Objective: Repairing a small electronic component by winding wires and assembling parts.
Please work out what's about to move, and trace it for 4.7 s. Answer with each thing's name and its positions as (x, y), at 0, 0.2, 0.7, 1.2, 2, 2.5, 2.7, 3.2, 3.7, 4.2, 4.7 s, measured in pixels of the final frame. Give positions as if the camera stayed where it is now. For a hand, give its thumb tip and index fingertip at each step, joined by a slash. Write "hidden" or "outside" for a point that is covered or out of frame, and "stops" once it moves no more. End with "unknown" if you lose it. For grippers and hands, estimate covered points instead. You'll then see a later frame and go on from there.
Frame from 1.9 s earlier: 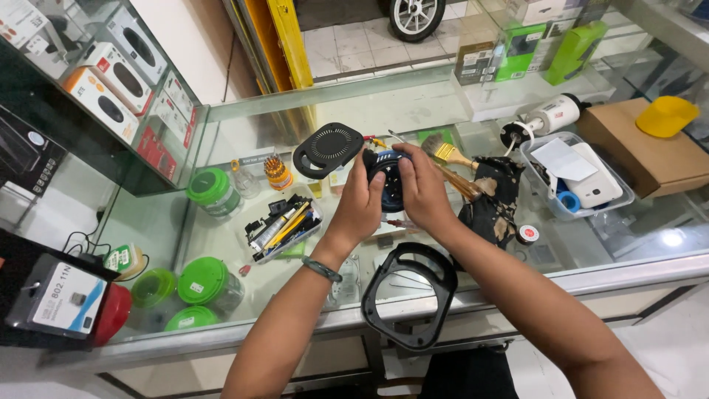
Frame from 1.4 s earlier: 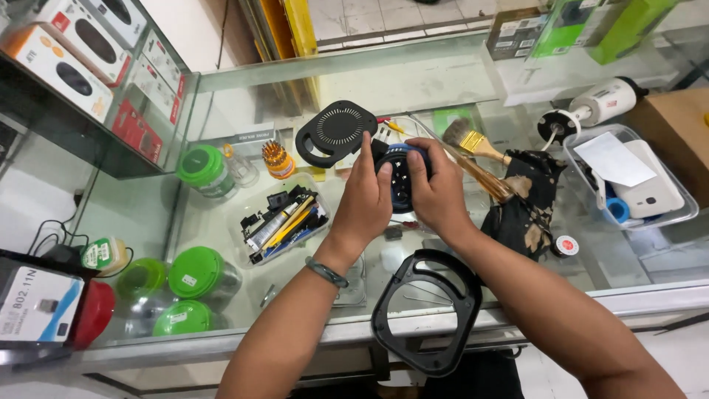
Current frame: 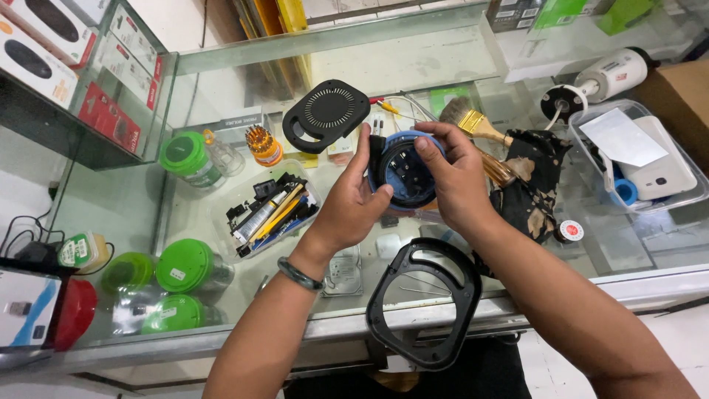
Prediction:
blue cable reel with black power cord: (408, 171) (399, 157) (397, 158) (395, 157) (394, 159) (393, 157) (394, 158) (394, 159) (391, 162) (388, 159) (386, 166)
left hand: (382, 183)/(362, 125) (377, 179)/(348, 122) (374, 179)/(337, 121) (374, 180)/(337, 122) (385, 189)/(337, 122) (385, 191)/(334, 124) (393, 196)/(335, 126) (398, 196)/(334, 126) (396, 191)/(331, 129) (368, 166)/(334, 120) (370, 163)/(357, 142)
right hand: (422, 139)/(420, 124) (407, 150)/(422, 107) (402, 179)/(411, 107) (404, 184)/(412, 106) (410, 186)/(411, 110) (411, 183)/(410, 109) (417, 178)/(410, 111) (419, 185)/(412, 108) (418, 187)/(409, 112) (417, 173)/(408, 116) (416, 149)/(400, 121)

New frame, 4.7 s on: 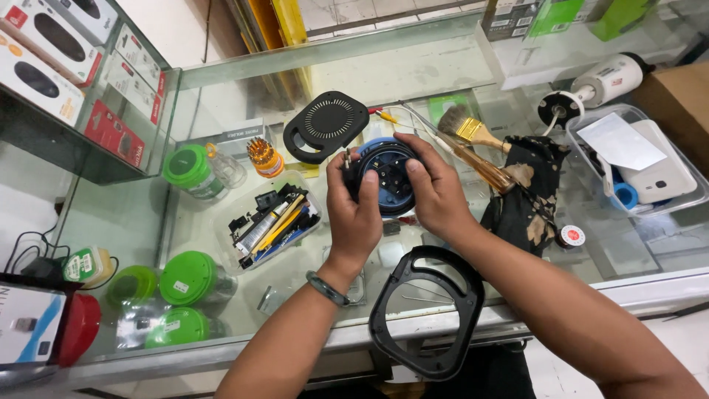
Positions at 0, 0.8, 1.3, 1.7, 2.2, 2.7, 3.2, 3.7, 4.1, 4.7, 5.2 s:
blue cable reel with black power cord: (385, 176) (395, 178) (391, 179) (389, 174) (387, 179) (391, 186) (415, 154) (393, 160) (392, 172) (382, 191) (382, 166)
left hand: (370, 174)/(357, 154) (385, 159)/(378, 157) (376, 158)/(375, 154) (369, 155)/(372, 144) (361, 149)/(363, 149) (382, 163)/(375, 157) (373, 164)/(369, 165) (378, 171)/(359, 139) (347, 169)/(366, 158) (382, 206)/(367, 145) (377, 176)/(370, 117)
right hand: (415, 160)/(399, 132) (408, 160)/(403, 137) (413, 155)/(403, 136) (418, 150)/(407, 133) (404, 157)/(394, 137) (400, 164)/(390, 148) (435, 138)/(429, 132) (419, 152)/(412, 142) (421, 151)/(397, 143) (411, 165)/(386, 149) (427, 144)/(402, 140)

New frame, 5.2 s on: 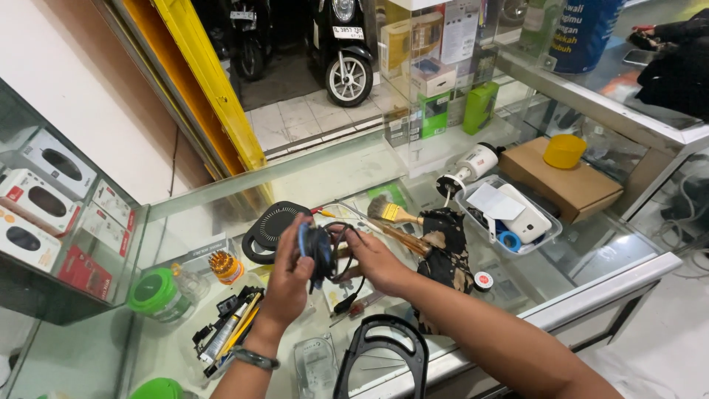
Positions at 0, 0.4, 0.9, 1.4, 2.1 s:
blue cable reel with black power cord: (316, 253) (260, 258) (252, 255) (277, 269) (399, 275)
left hand: (308, 260)/(298, 217) (254, 266)/(229, 235) (253, 268)/(223, 231) (266, 294)/(251, 239) (306, 268)/(305, 242)
right hand: (348, 229)/(332, 229) (381, 197)/(373, 195) (404, 213)/(392, 183) (336, 275)/(330, 258) (420, 181)/(412, 178)

